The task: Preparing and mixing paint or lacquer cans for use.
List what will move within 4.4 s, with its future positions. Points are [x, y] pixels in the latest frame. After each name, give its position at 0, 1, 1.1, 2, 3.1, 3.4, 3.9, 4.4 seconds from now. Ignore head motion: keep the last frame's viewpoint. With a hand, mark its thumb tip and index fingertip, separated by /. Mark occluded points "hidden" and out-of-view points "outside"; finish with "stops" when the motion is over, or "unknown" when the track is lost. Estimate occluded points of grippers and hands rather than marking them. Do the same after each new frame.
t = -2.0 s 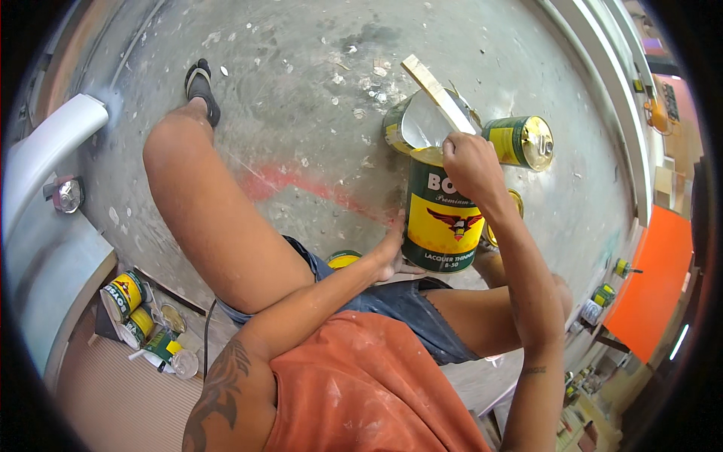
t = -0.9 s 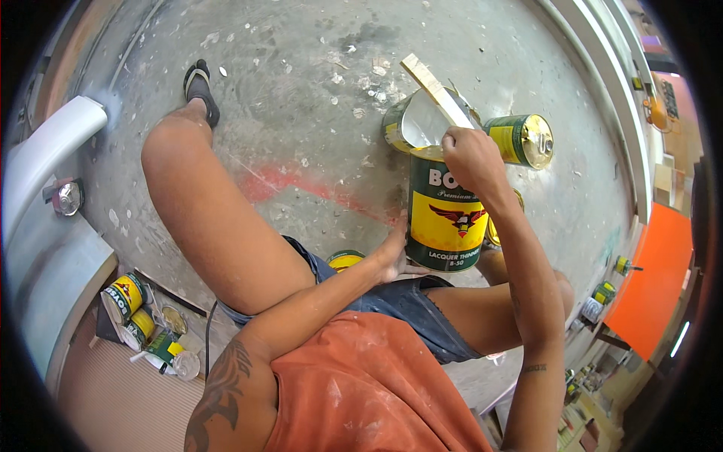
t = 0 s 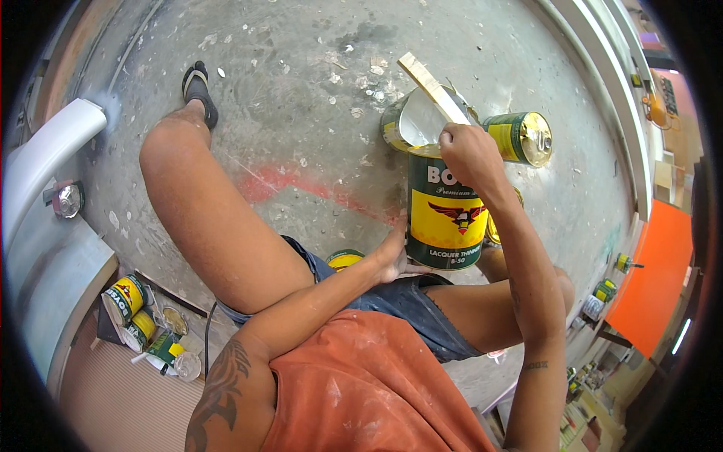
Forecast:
green and yellow lacquer thinner can: [445, 210] [434, 206] [430, 205] [453, 184] stops
wooden stirring stick: [434, 89] [434, 89] [434, 89] [434, 89] [479, 93] [447, 119] [436, 128] [430, 128]
left hand: [403, 206]/[426, 223] [395, 204]/[405, 216] [394, 201]/[400, 211] [411, 205]/[396, 189] [420, 56]/[394, 49] [444, 80]/[417, 69] [442, 70]/[418, 60] [441, 68]/[419, 58]
right hand: [447, 134]/[450, 143] [447, 161]/[452, 164] [445, 169]/[452, 170] [456, 179]/[461, 186] [480, 68]/[496, 51] [458, 112]/[476, 108] [442, 126]/[446, 121] [434, 128]/[445, 127]

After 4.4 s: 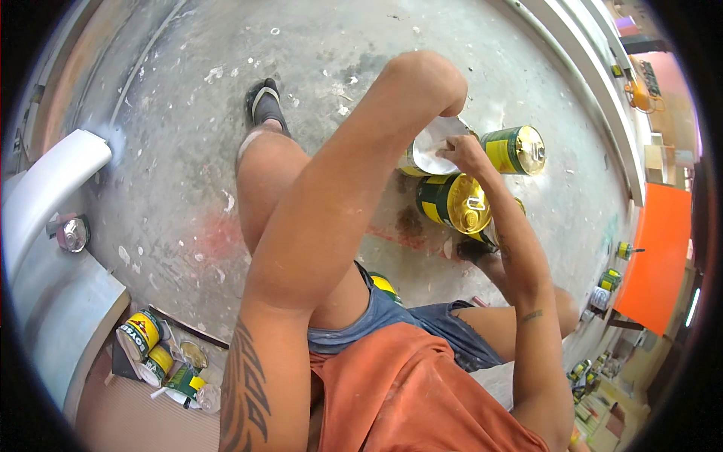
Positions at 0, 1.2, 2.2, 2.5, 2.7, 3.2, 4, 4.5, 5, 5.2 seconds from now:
wooden stirring stick: [436, 153] [448, 147] [448, 147] [443, 144] [455, 136] [452, 141] [454, 136] [449, 139] [443, 137] [449, 145]
right hand: [442, 153]/[451, 151] [450, 150]/[463, 148] [454, 147]/[462, 145] [451, 144]/[459, 143] [452, 143]/[464, 143] [451, 143]/[460, 140] [452, 142]/[462, 139] [448, 139]/[456, 137] [446, 136]/[456, 137] [453, 146]/[463, 146]

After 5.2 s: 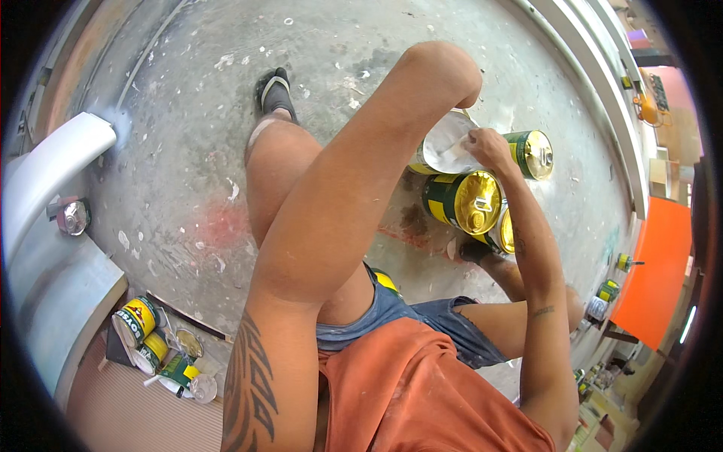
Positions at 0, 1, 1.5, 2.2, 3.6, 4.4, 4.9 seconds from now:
wooden stirring stick: [458, 145] [457, 137] [446, 132] [454, 140] [443, 137] [452, 133] [446, 140]
left hand: [464, 97]/[446, 85] [464, 100]/[443, 89] [460, 100]/[439, 86] [449, 101]/[430, 86] stops
right hand: [461, 145]/[471, 146] [457, 138]/[467, 138] [450, 137]/[457, 138] [457, 145]/[462, 145] [449, 140]/[452, 139] [456, 138]/[460, 138] [451, 143]/[456, 145]

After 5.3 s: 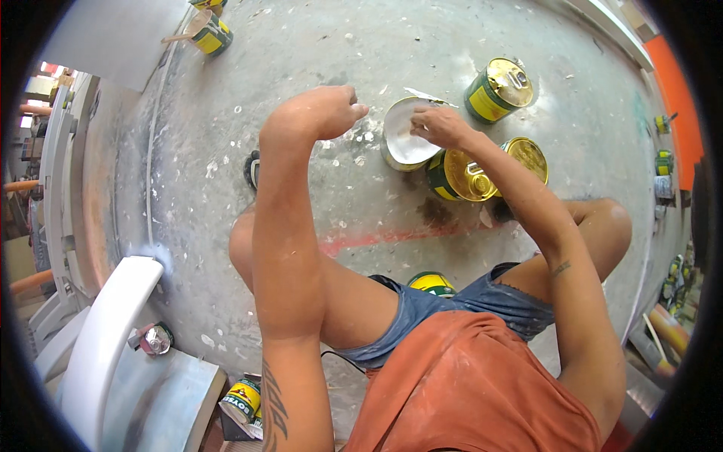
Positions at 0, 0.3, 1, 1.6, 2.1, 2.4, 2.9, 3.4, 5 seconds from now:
wooden stirring stick: [410, 132] [418, 122] [425, 118] [409, 132] [420, 139] [413, 128] [420, 138] [425, 133] [442, 107]
right hand: [416, 127]/[421, 126] [419, 113]/[423, 110] [424, 124]/[430, 120] [414, 130]/[418, 127] [423, 136]/[425, 132] [416, 127]/[421, 127] [421, 134]/[426, 132] [431, 126]/[436, 124] [464, 95]/[469, 92]

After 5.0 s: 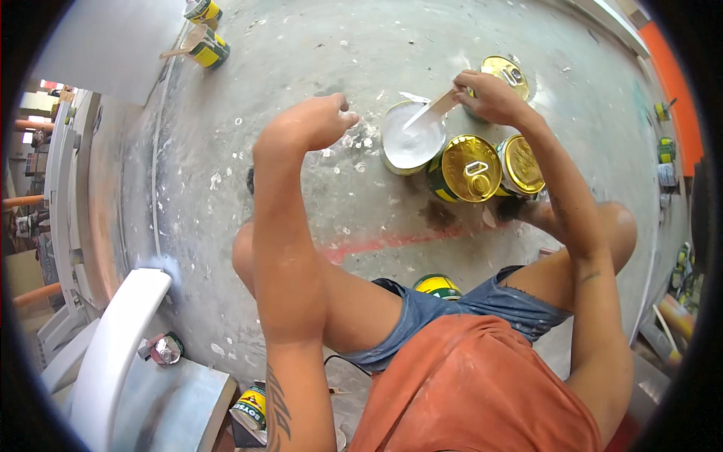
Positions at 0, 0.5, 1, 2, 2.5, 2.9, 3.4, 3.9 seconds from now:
wooden stirring stick: [435, 110] [444, 93] [460, 76] [401, 126] [414, 121] [425, 125] [415, 126] [415, 133]
right hand: [456, 96]/[461, 92] [482, 76]/[483, 72] [515, 52]/[512, 62] [400, 125]/[407, 120] [417, 128]/[424, 124] [421, 126]/[431, 119] [411, 128]/[422, 121] [425, 132]/[422, 127]

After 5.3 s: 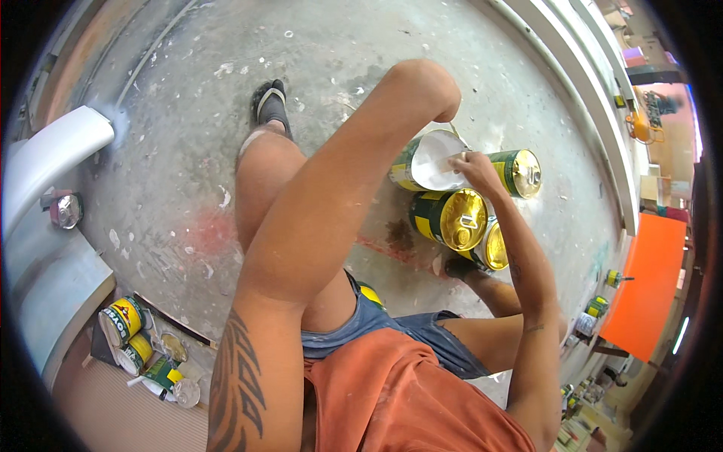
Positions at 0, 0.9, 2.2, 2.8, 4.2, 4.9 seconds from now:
right hand: [452, 165]/[460, 170] [453, 163]/[464, 165] [443, 168]/[454, 170] [451, 163]/[460, 164] [442, 162]/[452, 162] [446, 174]/[441, 165]

